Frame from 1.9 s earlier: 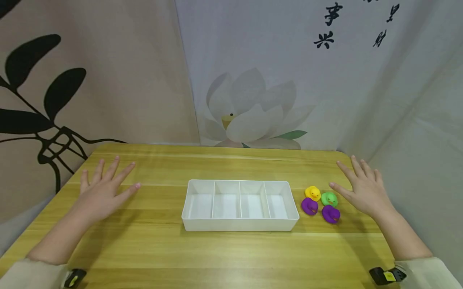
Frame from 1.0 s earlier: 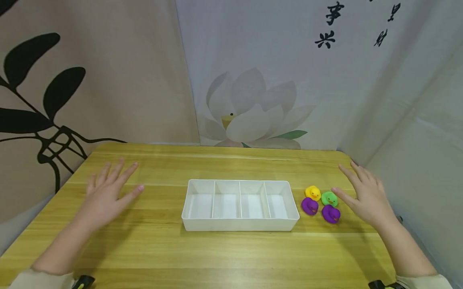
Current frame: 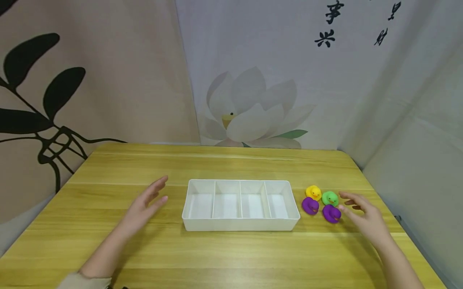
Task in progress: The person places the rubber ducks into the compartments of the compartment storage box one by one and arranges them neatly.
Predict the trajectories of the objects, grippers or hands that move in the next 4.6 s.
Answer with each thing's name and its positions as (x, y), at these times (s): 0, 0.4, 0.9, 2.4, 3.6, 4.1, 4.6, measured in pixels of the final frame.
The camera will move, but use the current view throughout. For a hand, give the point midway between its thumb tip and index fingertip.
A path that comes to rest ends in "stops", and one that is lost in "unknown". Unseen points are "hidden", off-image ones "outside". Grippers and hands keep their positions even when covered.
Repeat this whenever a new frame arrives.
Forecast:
purple rubber duck: (331, 214) (331, 214) (332, 214) (331, 209) (318, 201) (300, 195) (277, 192)
left hand: (163, 186) (172, 193) (180, 201) stops
right hand: (334, 199) (332, 205) (330, 211) (329, 208) (316, 199) (298, 195) (273, 193)

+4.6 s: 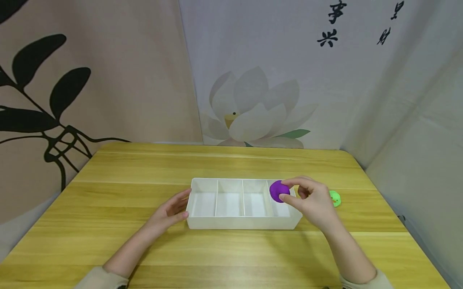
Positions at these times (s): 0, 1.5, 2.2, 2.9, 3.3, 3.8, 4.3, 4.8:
purple rubber duck: (279, 191) (218, 190) (206, 194) (203, 198) (203, 201) stops
right hand: (276, 192) (213, 189) (200, 192) (197, 196) (197, 200) (196, 201) (196, 199) (201, 191)

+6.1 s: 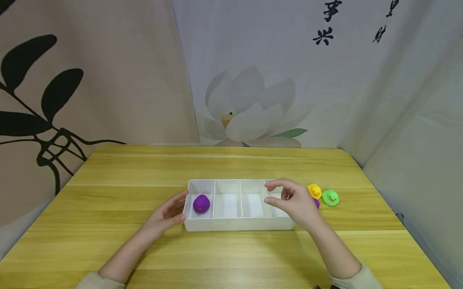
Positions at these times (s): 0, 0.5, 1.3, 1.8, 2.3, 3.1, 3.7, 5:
purple rubber duck: (315, 204) (315, 204) (315, 204) (315, 204) (311, 205) (311, 205) (311, 202) (297, 195)
right hand: (260, 194) (288, 195) (311, 201) (310, 201) (308, 202) (309, 202) (310, 200) (295, 195)

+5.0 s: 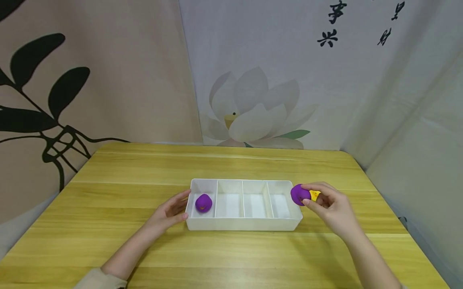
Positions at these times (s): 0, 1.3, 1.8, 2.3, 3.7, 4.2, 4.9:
purple rubber duck: (300, 195) (254, 190) (239, 191) (231, 194) (230, 202) stops
right hand: (297, 196) (250, 191) (234, 191) (226, 193) (223, 201) (223, 202) (230, 194)

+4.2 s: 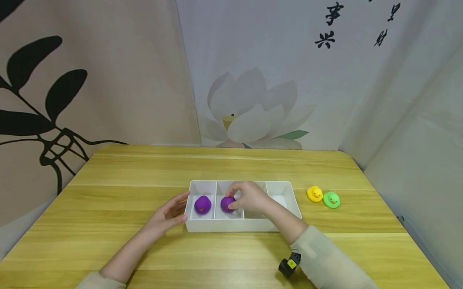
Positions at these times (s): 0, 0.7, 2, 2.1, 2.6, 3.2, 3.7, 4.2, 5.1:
right hand: (223, 203) (230, 196) (286, 198) (291, 199) (316, 200) (329, 197) (329, 195) (328, 195) (333, 193)

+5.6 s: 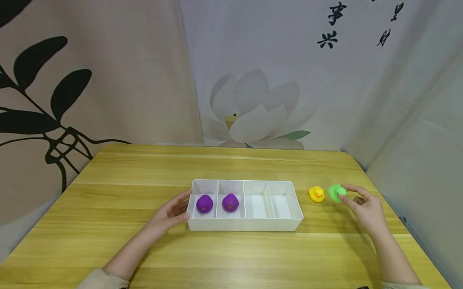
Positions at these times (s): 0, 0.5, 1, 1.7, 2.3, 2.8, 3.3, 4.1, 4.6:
green rubber duck: (337, 193) (331, 191) (319, 192) (299, 191) (280, 193) (268, 194) (262, 195) (257, 199) (254, 202)
right hand: (335, 190) (330, 187) (318, 191) (298, 191) (279, 194) (265, 194) (259, 196) (253, 198) (250, 201)

